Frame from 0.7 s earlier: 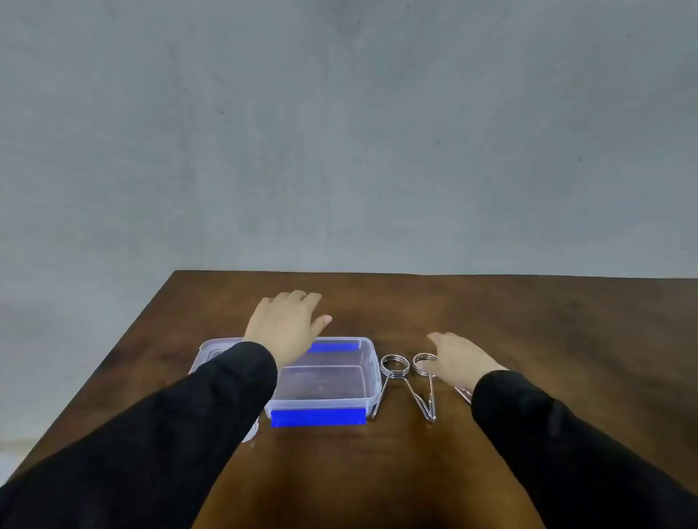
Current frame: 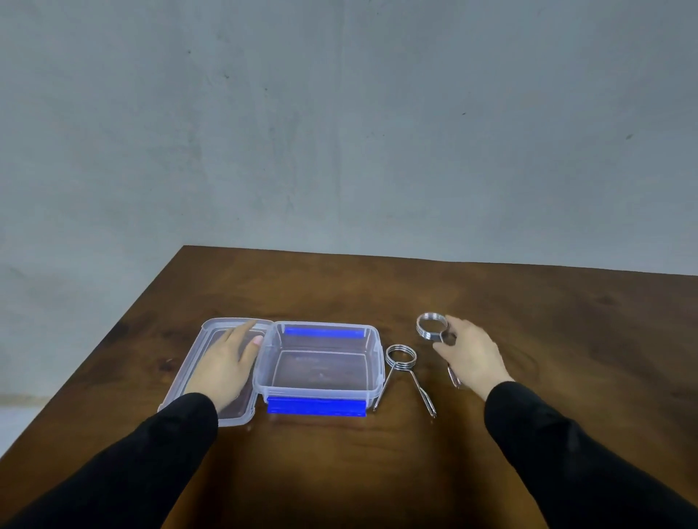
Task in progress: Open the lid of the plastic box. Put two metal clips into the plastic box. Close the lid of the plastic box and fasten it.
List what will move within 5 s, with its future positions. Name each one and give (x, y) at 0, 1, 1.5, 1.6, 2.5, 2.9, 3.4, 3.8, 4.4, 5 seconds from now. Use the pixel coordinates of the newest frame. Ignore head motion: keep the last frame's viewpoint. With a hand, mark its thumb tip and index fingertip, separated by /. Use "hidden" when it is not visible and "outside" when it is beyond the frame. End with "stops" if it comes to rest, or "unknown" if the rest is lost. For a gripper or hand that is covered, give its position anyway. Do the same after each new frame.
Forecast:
clear plastic lid: (218, 369) (218, 369) (218, 369) (218, 369) (218, 369) (218, 369) (218, 369) (218, 369) (222, 350) (221, 317)
metal spring clip: (445, 342) (303, 373) stops
metal spring clip: (402, 373) (402, 373) (402, 373) (406, 371) (370, 299) (307, 363) stops
left hand: (257, 338)/(252, 319) (261, 348)/(265, 326) (260, 348)/(269, 328) (261, 348)/(269, 327) (260, 347)/(268, 326) (262, 347)/(266, 327) (261, 347)/(266, 327) (246, 346)/(252, 337) (218, 400)/(217, 409) (224, 351)/(229, 348)
right hand: (437, 343)/(439, 323) (295, 376)/(286, 346) (385, 370)/(407, 380) (377, 372)/(400, 379) (356, 307)/(354, 289) (296, 365)/(291, 342) (291, 372)/(289, 348) (313, 330)/(317, 316) (370, 348)/(376, 324) (369, 349)/(375, 322)

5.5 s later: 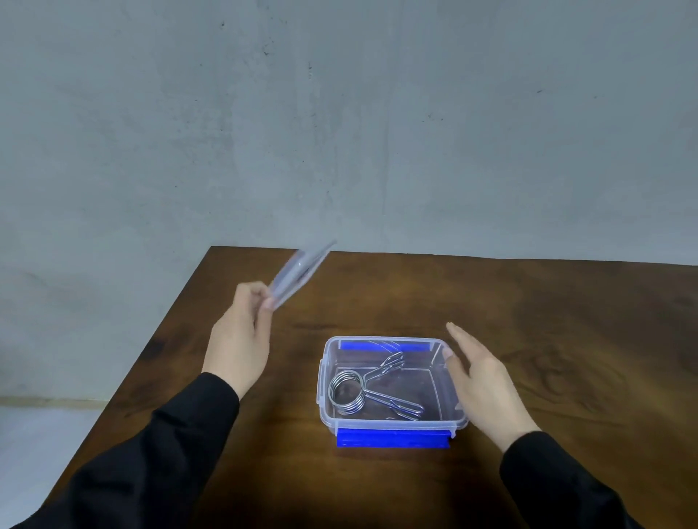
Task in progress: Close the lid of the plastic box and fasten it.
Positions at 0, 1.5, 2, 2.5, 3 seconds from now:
clear plastic lid: (299, 274) (391, 378) stops
left hand: (266, 300)/(269, 301) (358, 334)/(348, 316) (356, 334)/(356, 329) (352, 455)/(356, 403) (356, 424)/(354, 403)
right hand: (442, 351)/(448, 320) (420, 333)/(421, 335) (420, 336)/(421, 330) (436, 451)/(429, 400) (443, 425)/(432, 405)

